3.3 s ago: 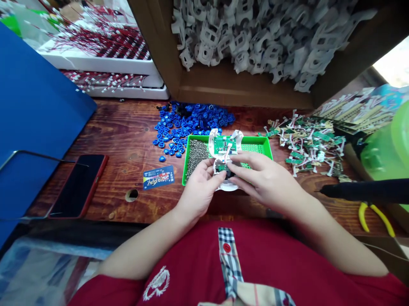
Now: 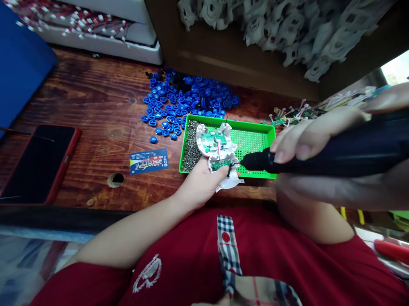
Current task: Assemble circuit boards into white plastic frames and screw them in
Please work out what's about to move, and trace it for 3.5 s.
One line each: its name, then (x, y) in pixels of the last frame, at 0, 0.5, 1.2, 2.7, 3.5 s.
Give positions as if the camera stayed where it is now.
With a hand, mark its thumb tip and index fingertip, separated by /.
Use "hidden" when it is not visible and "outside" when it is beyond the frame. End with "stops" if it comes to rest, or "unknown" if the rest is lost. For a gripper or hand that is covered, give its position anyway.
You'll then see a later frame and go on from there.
black electric screwdriver: hidden hidden (346, 115) hidden (354, 110)

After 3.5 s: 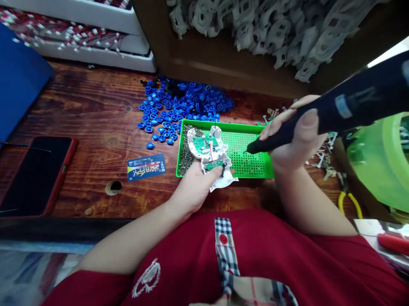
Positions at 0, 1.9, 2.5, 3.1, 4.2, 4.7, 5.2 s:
white plastic frame with circuit boards: (212, 156) (214, 156) (210, 157) (203, 153) (204, 154) (202, 155) (201, 153)
black electric screwdriver: (332, 112) (284, 163) (298, 127) (305, 107) hidden (276, 177) (305, 130)
left hand: (227, 166)/(224, 155) (226, 171)/(227, 149) (224, 168)/(220, 152) (219, 165)/(210, 146) (221, 173)/(215, 146) (226, 172)/(215, 143) (215, 163)/(211, 151)

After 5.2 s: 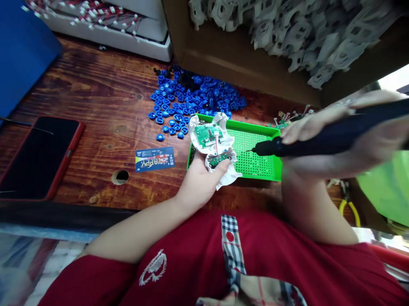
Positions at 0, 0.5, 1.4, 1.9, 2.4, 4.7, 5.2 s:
white plastic frame with circuit boards: (215, 149) (212, 148) (229, 163) (232, 166) (231, 167) (244, 185) (241, 182)
black electric screwdriver: (339, 134) (329, 121) hidden hidden hidden hidden (393, 191)
left hand: (230, 161)/(224, 148) (231, 162)/(222, 146) (245, 179)/(238, 168) (246, 183)/(240, 169) (245, 183)/(240, 163) (252, 202)/(254, 177) (254, 206)/(244, 180)
right hand: (399, 112)/(359, 108) (298, 125)/(290, 116) unknown

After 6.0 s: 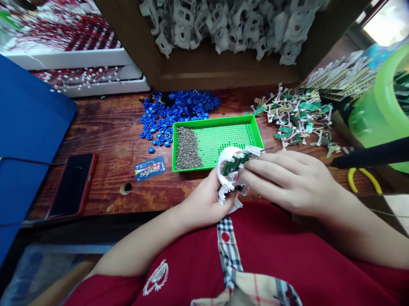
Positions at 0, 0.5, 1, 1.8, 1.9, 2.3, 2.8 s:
right hand: (254, 181)/(244, 175) (258, 196)/(244, 189) (260, 189)/(249, 185) (256, 190)/(247, 185) (254, 190)/(246, 185) (253, 185)/(247, 181) (259, 188)/(248, 183)

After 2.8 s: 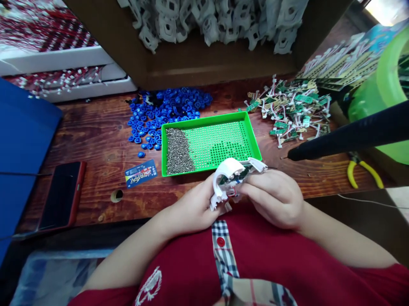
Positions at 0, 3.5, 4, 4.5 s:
left hand: (227, 204)/(236, 177) (151, 54)/(142, 44) unknown

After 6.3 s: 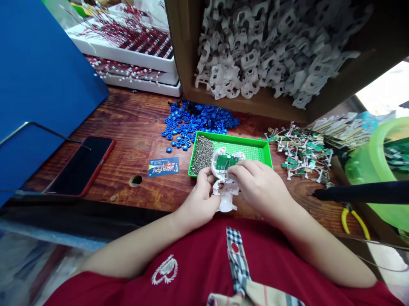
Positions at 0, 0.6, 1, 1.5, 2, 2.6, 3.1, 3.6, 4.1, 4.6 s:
white plastic frame: (226, 180) (224, 190) (224, 189) (221, 187) (221, 185) (226, 184) (224, 182) (224, 173) (237, 168) (236, 170)
green rectangular circuit board: (227, 162) (224, 173) (224, 171) (223, 170) (222, 171) (229, 172) (228, 165) (224, 160) (236, 155) (236, 158)
left hand: (229, 195)/(221, 170) (224, 178)/(228, 169) (226, 178)/(227, 169) (223, 174)/(222, 166) (221, 173)/(220, 164) (226, 173)/(225, 169) (229, 178)/(227, 163) (232, 179)/(224, 161) (245, 177)/(237, 155) (245, 178)/(234, 156)
right hand: (235, 177)/(231, 174) (236, 186)/(233, 183) (234, 185)/(232, 182) (230, 186)/(226, 181) (243, 174)/(246, 165) (233, 178)/(237, 178) (293, 161)/(289, 159) (287, 166)/(292, 167) (291, 163)/(294, 158) (288, 165)/(288, 154)

